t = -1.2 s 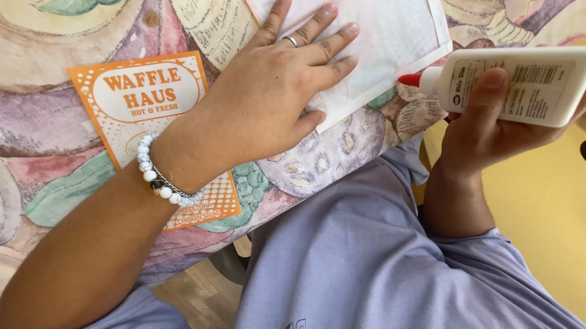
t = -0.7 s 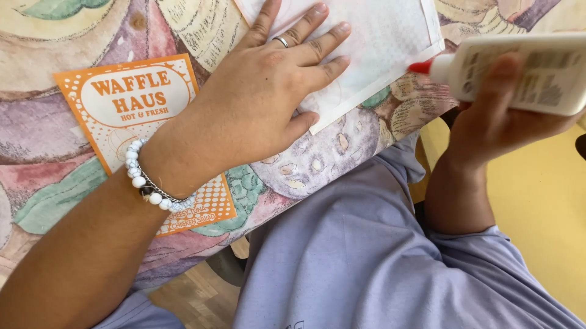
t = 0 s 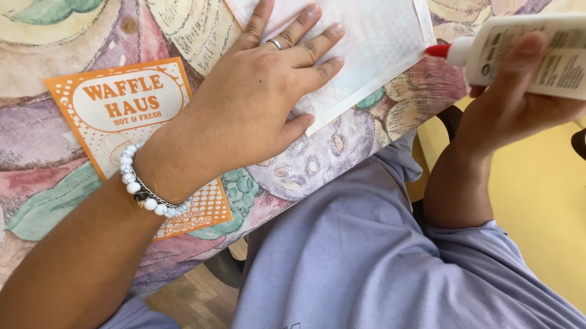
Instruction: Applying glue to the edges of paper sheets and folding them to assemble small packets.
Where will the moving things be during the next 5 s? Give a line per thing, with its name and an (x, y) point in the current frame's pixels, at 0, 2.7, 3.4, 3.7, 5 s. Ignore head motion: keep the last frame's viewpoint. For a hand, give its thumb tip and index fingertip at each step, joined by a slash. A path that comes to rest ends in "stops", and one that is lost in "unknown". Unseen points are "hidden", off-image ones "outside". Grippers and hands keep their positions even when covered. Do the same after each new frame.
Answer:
white glue bottle with red cap: (524, 55) outside stops
orange and white Waffle Haus paper packet: (362, 44) outside outside (336, 48) (397, 88)
left hand: (308, 120)/(339, 65) outside (261, 28)/outside (319, 102)/outside (411, 100)/(414, 10)

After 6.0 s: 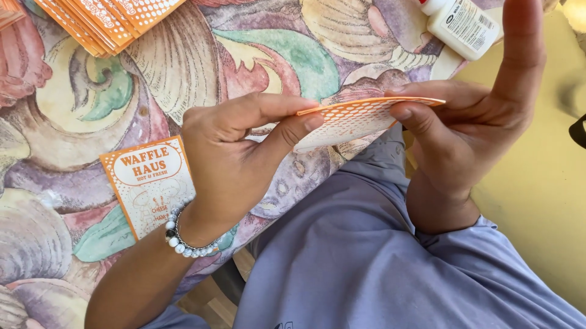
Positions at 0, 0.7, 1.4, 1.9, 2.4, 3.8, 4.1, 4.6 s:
orange and white Waffle Haus paper packet: (357, 119) (345, 134) (340, 127) (333, 94) (327, 126) (322, 122) (320, 121) (312, 107)
left hand: (316, 114)/(309, 105) (299, 107)/(292, 107) (325, 120)/(320, 110) (266, 89)/(269, 85) (287, 103)/(279, 88) (248, 105)/(246, 103) (245, 102)/(243, 99) (247, 96)/(235, 72)
right hand: (395, 103)/(506, 15) (397, 104)/(478, 10) (359, 126)/(374, 81) (397, 158)/(431, 45) (378, 127)/(397, 45) (390, 62)/(458, 5) (386, 61)/outside (363, 49)/(386, 7)

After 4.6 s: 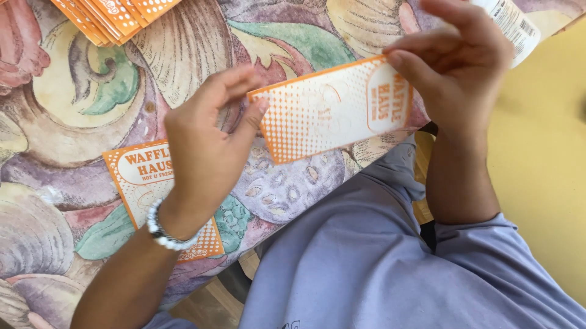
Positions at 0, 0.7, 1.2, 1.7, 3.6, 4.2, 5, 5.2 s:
orange and white Waffle Haus paper packet: (331, 110) (328, 101) (333, 93) (334, 100) hidden hidden outside outside
orange and white Waffle Haus paper packet: (148, 192) (148, 192) (148, 192) (148, 192) (207, 210) (368, 51) (355, 54) (347, 62)
left hand: (266, 100)/(255, 74) (304, 138)/(301, 95) (300, 134)/(297, 96) (289, 128)/(290, 91) (176, 175)/(166, 166) (307, 28)/outside (321, 108)/(318, 68) (311, 110)/(330, 67)
right hand: (393, 51)/(425, 7) (372, 77)/(332, 59) (426, 54)/(397, 32) (399, 74)/(350, 55) (533, 32)/outside (414, 54)/(433, 12) (496, 61)/(526, 12) (518, 55)/(526, 11)

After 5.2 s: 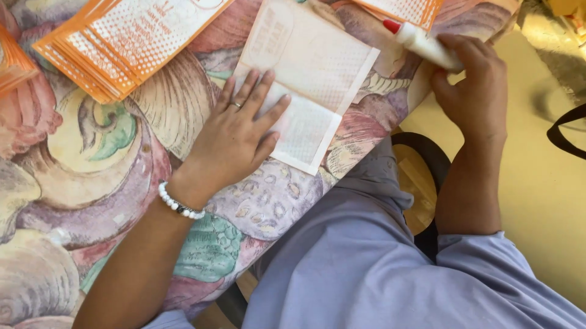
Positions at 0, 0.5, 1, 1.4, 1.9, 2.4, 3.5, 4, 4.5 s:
white glue bottle with red cap: (428, 48) (526, 74) (380, 138) (377, 151) (375, 154) (374, 157) (396, 125) (398, 103) (396, 104)
orange and white Waffle Haus paper packet: (300, 91) (293, 102) (295, 108) (295, 111) (296, 112) (298, 113) (303, 111) stops
left hand: (279, 134)/(290, 98) (288, 144)/(300, 109) (309, 170)/(315, 114) stops
right hand: (444, 70)/(439, 37) (539, 90)/(512, 57) (362, 145)/(374, 124) (354, 151)/(370, 132) (353, 152)/(369, 131) (355, 155)/(382, 137) (378, 120)/(417, 101) (381, 97)/(401, 86) (373, 99)/(391, 87)

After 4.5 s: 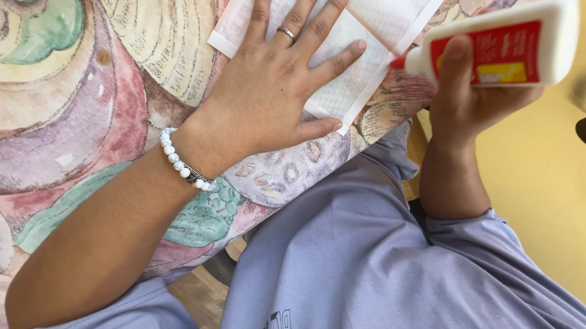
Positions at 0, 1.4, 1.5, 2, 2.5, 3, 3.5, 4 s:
white glue bottle with red cap: (490, 51) (452, 96) (420, 104) (412, 113) (431, 106) (448, 98) (454, 99) (478, 75)
orange and white Waffle Haus paper packet: (357, 29) (295, 20) (296, 34) (304, 43) (316, 54) (318, 59) (320, 57) (320, 51)
left hand: (342, 125)/(365, 40) (321, 101)/(347, 74) (312, 109)/(314, 95) (301, 134)/(299, 111) (295, 122)/(296, 112) (295, 121)/(297, 110) (300, 130)/(298, 107) (301, 133)/(300, 109)
right hand: (460, 36)/(487, 22) (419, 87)/(476, 61) (386, 100)/(422, 79) (378, 108)/(421, 95) (398, 96)/(432, 88) (417, 86)/(452, 76) (421, 83)/(467, 67) (456, 58)/(487, 56)

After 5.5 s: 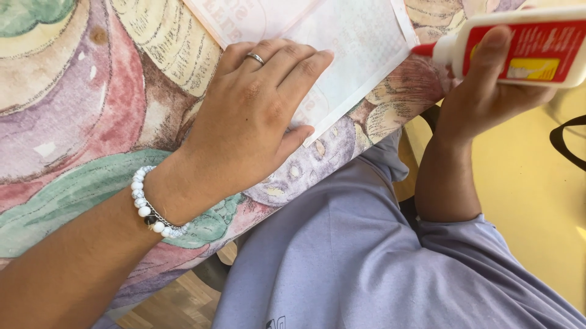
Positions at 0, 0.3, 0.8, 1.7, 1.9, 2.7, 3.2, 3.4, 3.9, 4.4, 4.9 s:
white glue bottle with red cap: (515, 49) (541, 42) (584, 31) outside stops
orange and white Waffle Haus paper packet: (320, 32) (315, 29) (312, 25) (305, 17) (304, 10) (358, 59) (442, 84) (453, 107) (458, 117) (480, 117) (450, 117)
right hand: (504, 29)/(533, 24) (553, 21)/(544, 30) outside outside outside (487, 64)/outside (506, 91)/outside (498, 81)/outside (527, 73)/outside (560, 82)/outside (536, 65)/outside

